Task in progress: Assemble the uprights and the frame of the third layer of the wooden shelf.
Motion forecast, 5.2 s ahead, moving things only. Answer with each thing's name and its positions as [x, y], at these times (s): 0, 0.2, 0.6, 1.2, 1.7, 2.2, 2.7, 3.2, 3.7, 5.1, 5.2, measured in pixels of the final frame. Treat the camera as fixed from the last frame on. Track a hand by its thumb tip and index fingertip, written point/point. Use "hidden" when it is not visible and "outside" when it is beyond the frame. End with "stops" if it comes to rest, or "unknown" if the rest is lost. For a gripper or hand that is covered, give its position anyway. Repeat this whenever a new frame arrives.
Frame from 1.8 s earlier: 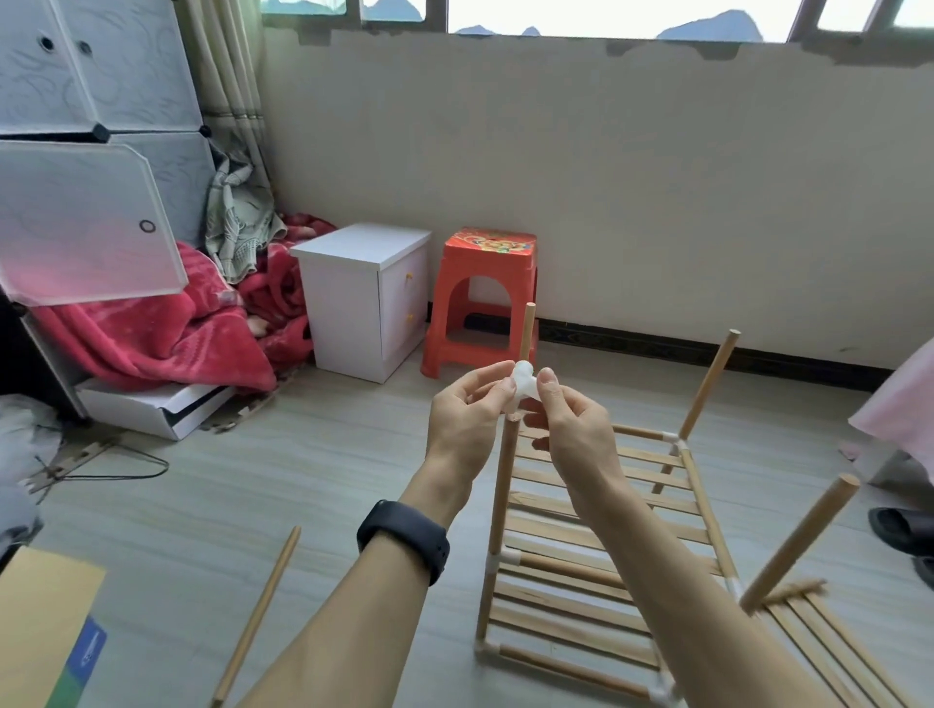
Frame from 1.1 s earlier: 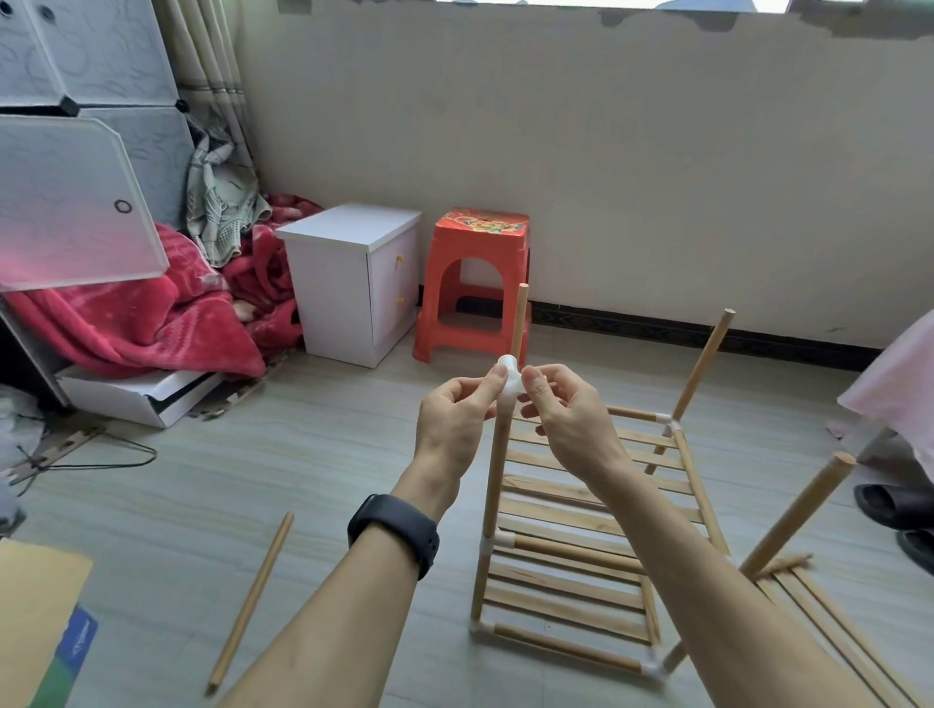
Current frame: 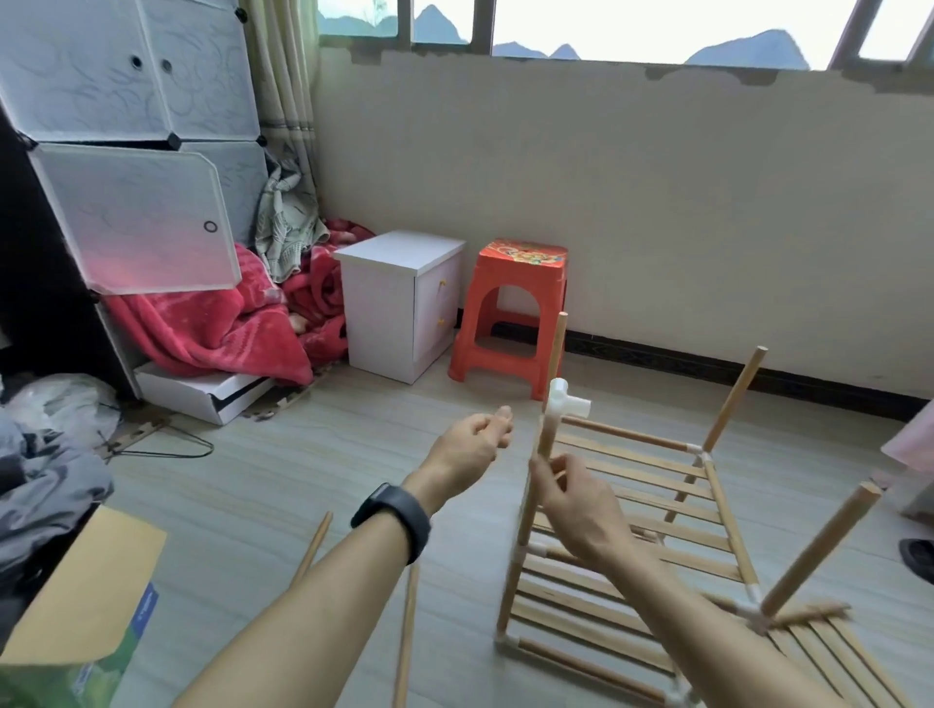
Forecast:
wooden slatted shelf frame: [635, 540] [635, 540] [635, 540] [635, 540] [635, 540] [635, 540] [635, 540] [601, 522] [580, 515] [604, 523] [603, 524]
white plastic corner connector: [562, 401] [562, 401] [562, 401] [562, 401] [562, 401] [562, 401] [562, 401] [526, 386] [512, 336] [508, 308] [508, 308]
white plastic corner connector: hidden hidden outside [356, 596] [545, 471] [754, 488] [865, 496] [879, 502] [700, 476] [545, 432] [543, 432]
left hand: [509, 412]/[514, 432] [393, 550]/[389, 549] outside [356, 571]/[350, 584] [547, 456]/[555, 483] [781, 490]/[776, 458] [872, 511]/[842, 446] [822, 559]/[814, 556] [689, 552]/[682, 541] [551, 394]/[561, 418] [545, 391]/[555, 416]
right hand: [528, 454]/[535, 475] [496, 607]/[508, 595] [372, 668]/[375, 656] [363, 589]/[370, 572] [567, 478]/[563, 465] [787, 508]/[798, 467] [910, 504]/[930, 487] [908, 501]/[910, 463] [728, 473]/[714, 439] [577, 559]/[587, 557] [573, 558]/[590, 557]

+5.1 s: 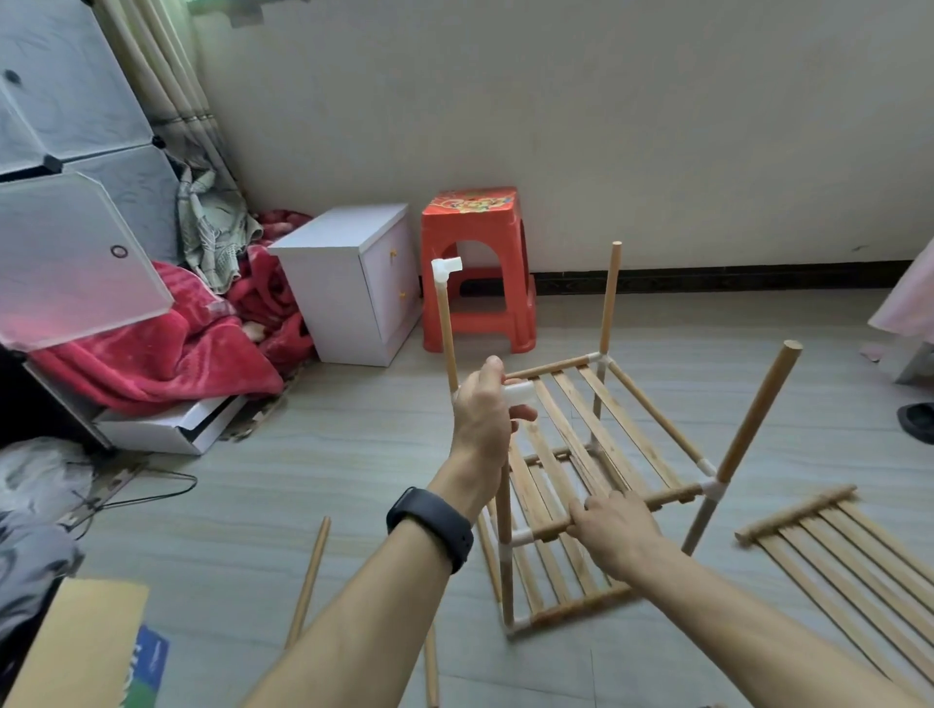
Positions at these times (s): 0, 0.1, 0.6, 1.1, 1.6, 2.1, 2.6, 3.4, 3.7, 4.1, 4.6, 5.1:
wooden slatted shelf frame: [598, 467] [598, 468] [589, 478] [583, 483] [589, 470] [609, 481] [586, 474] [569, 472] stops
white plastic corner connector: [444, 269] [444, 269] [469, 263] [470, 263] [583, 233] [668, 239] [684, 245] hidden hidden hidden hidden hidden
white plastic corner connector: [514, 393] [511, 393] [492, 385] [487, 387] [442, 307] [477, 268] [488, 256] [475, 260] stops
white plastic corner connector: outside outside outside outside outside outside outside outside outside outside outside [338, 681]
left hand: [494, 359]/[512, 382] [487, 357]/[505, 381] [481, 370]/[487, 386] [476, 369]/[482, 387] [467, 324]/[447, 340] [533, 413]/[527, 430] [475, 389]/[464, 403] outside outside outside outside [364, 690]/[364, 671]
right hand: [569, 517]/[581, 511] [564, 517]/[583, 510] [550, 528]/[575, 527] [752, 350]/[789, 331] [649, 468]/[642, 438] [762, 379]/[806, 347] [772, 418]/[780, 380] [492, 592]/[468, 535] [470, 589]/[478, 561] [462, 597]/[472, 575] [472, 588]/[484, 567] [464, 594]/[479, 586]

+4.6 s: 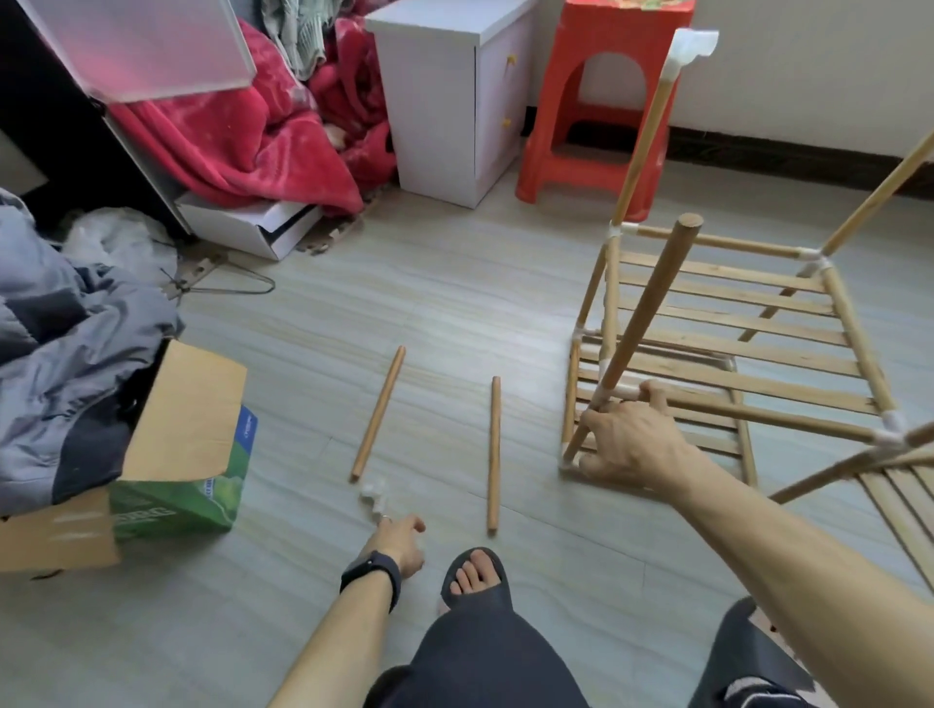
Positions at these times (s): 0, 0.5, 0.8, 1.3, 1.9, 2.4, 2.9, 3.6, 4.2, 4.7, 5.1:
white plastic corner connector: [422, 517] [442, 493] [535, 342] [897, 50] [771, 156] [752, 186] [736, 198] [686, 172] stops
white plastic corner connector: [375, 499] [375, 499] [375, 499] hidden hidden hidden hidden hidden [431, 493] [681, 350] outside
left hand: [417, 544]/[420, 524] [441, 502]/[441, 487] [510, 331]/[524, 317] [747, 114]/[795, 68] [690, 155]/[713, 168] [710, 162]/[723, 158] [711, 169]/[712, 155] [390, 499]/[377, 477] [441, 485]/[431, 495] [670, 319]/[680, 341] outside
right hand: [577, 446]/[586, 429] [568, 449]/[580, 445] [561, 376]/[565, 341] [792, 91]/[750, 132] [734, 148]/[698, 193] [756, 155]/[716, 197] [768, 159]/[722, 211] [567, 415]/[610, 357] [568, 431]/[608, 357] [705, 365]/[682, 360] outside

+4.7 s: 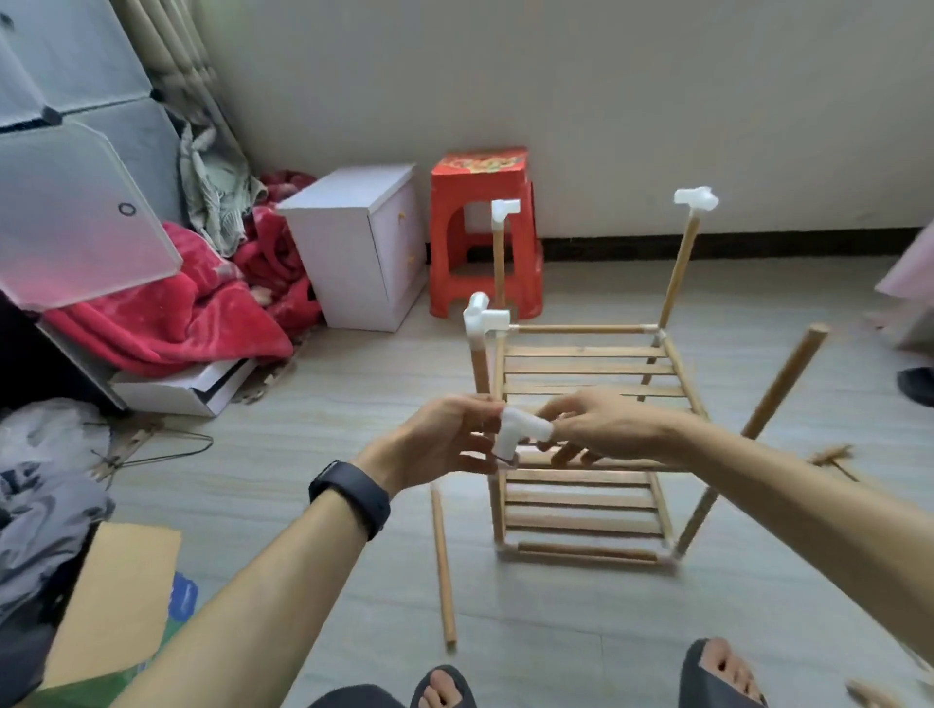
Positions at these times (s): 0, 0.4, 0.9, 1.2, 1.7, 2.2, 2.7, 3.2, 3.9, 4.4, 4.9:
white plastic corner connector: [518, 431] [778, 333] [910, 313] [932, 323] [856, 312] [851, 322] [829, 335] [834, 344] [830, 319] [822, 319] [838, 311]
left hand: [506, 409]/[519, 424] [727, 315]/[721, 332] [803, 325]/[792, 303] [838, 349]/[839, 343] [798, 319]/[784, 300] [810, 314]/[798, 316] [791, 335]/[779, 339] [765, 344]/[756, 331] [488, 303]/[491, 336] [482, 306]/[489, 333] [489, 304]/[504, 329]
right hand: [543, 437]/[531, 436] [756, 330]/[748, 316] [910, 316]/[883, 320] [930, 320]/[901, 328] [852, 309]/[819, 322] [848, 310]/[809, 334] [834, 318]/[779, 356] [842, 326]/[780, 363] [835, 304]/[801, 356] [831, 305]/[806, 349] [792, 346]/[769, 395]

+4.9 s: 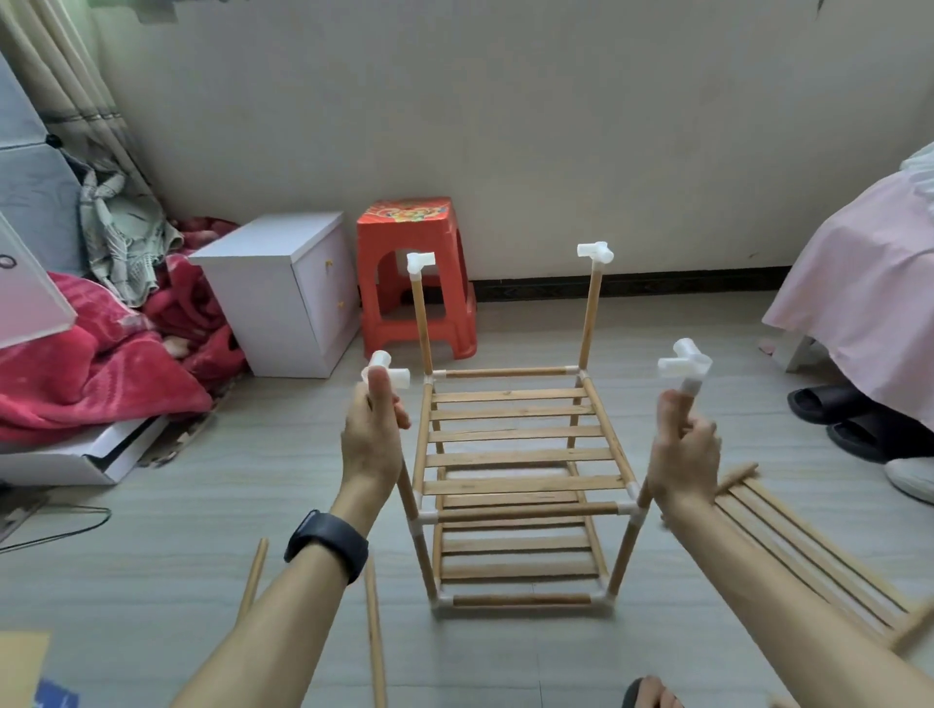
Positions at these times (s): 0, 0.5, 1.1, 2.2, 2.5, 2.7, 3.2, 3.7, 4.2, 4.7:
wooden slatted shelf frame: [515, 467] [513, 469] [513, 469] [513, 469] [513, 469] [513, 469] [513, 469] [505, 495] [511, 497] [517, 499]
white plastic corner connector: [595, 253] [575, 251] [575, 251] [575, 251] [575, 251] [575, 251] [575, 251] [625, 271] [630, 275] [634, 276]
white plastic corner connector: [419, 263] [398, 272] [398, 272] [398, 272] [398, 272] [398, 272] [398, 272] [430, 268] stops
white plastic corner connector: [384, 372] [403, 371] [403, 371] hidden hidden [424, 401] [414, 389] [359, 386] [357, 383] [360, 391]
white plastic corner connector: [686, 363] hidden hidden [702, 349] [702, 349] [702, 349] [702, 349] [697, 426] [693, 423] [706, 433]
round wooden rod: [375, 635] [375, 635] [364, 612] [592, 342] [626, 368] [637, 383] [622, 387] [539, 400] [533, 436] [529, 421]
left hand: [378, 368]/[402, 389] [373, 640]/[349, 620] [363, 661]/[357, 656] [464, 362]/[493, 330] [461, 369]/[456, 326] [419, 384]/[428, 395] [404, 382]/[409, 398] [340, 360]/[363, 380] [332, 359]/[364, 375] [343, 370]/[366, 391]
right hand: [664, 391]/[654, 435] [431, 544]/[439, 477] [427, 572]/[431, 508] [537, 338]/[512, 357] [603, 345]/[573, 361] [610, 357]/[579, 368] [595, 363]/[561, 376] [504, 382]/[484, 391] [495, 416]/[468, 410] [479, 396]/[457, 411]

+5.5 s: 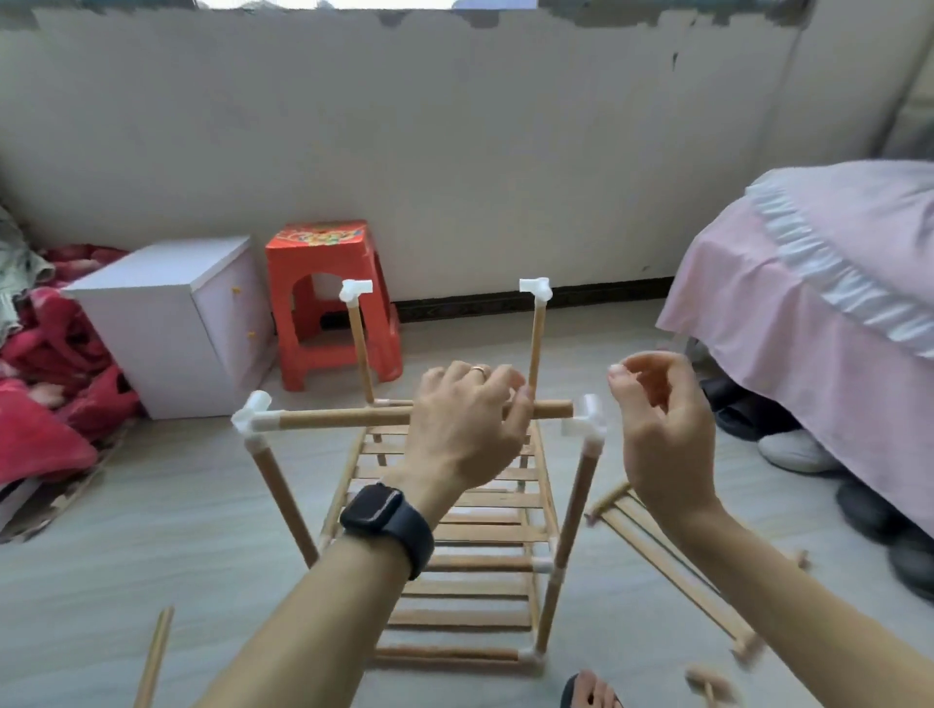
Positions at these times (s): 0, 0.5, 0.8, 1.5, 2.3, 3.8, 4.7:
wooden slatted shelf frame: [455, 511] [456, 507] [462, 510] [456, 503] [448, 497] [434, 516] [446, 516]
white plastic corner connector: [537, 289] [545, 287] [549, 293] [542, 285] [513, 282] [403, 269] [252, 368]
white plastic corner connector: [355, 290] [366, 288] [370, 295] [362, 290] [336, 295] [247, 352] [502, 447]
white plastic corner connector: [255, 419] [258, 416] [264, 419] [284, 426] [303, 434] [468, 447] [581, 305]
white plastic corner connector: [588, 420] [589, 416] [592, 421] [595, 412] [590, 400] [571, 312] [396, 282]
round wooden rod: [423, 415] [419, 419] [421, 424] [448, 417] [454, 415] [532, 368] [489, 290]
left hand: [528, 383]/[521, 387] [577, 417]/[560, 408] [573, 427]/[560, 406] [365, 395]/[341, 378] [312, 361]/[345, 383] [367, 391]/[344, 374] [451, 367]/[462, 387]
right hand: [618, 366]/[617, 372] [607, 392]/[580, 464] [608, 397]/[585, 463] [602, 387]/[584, 443] [574, 373]/[559, 378] [476, 402]/[508, 364] [523, 387]/[493, 400]

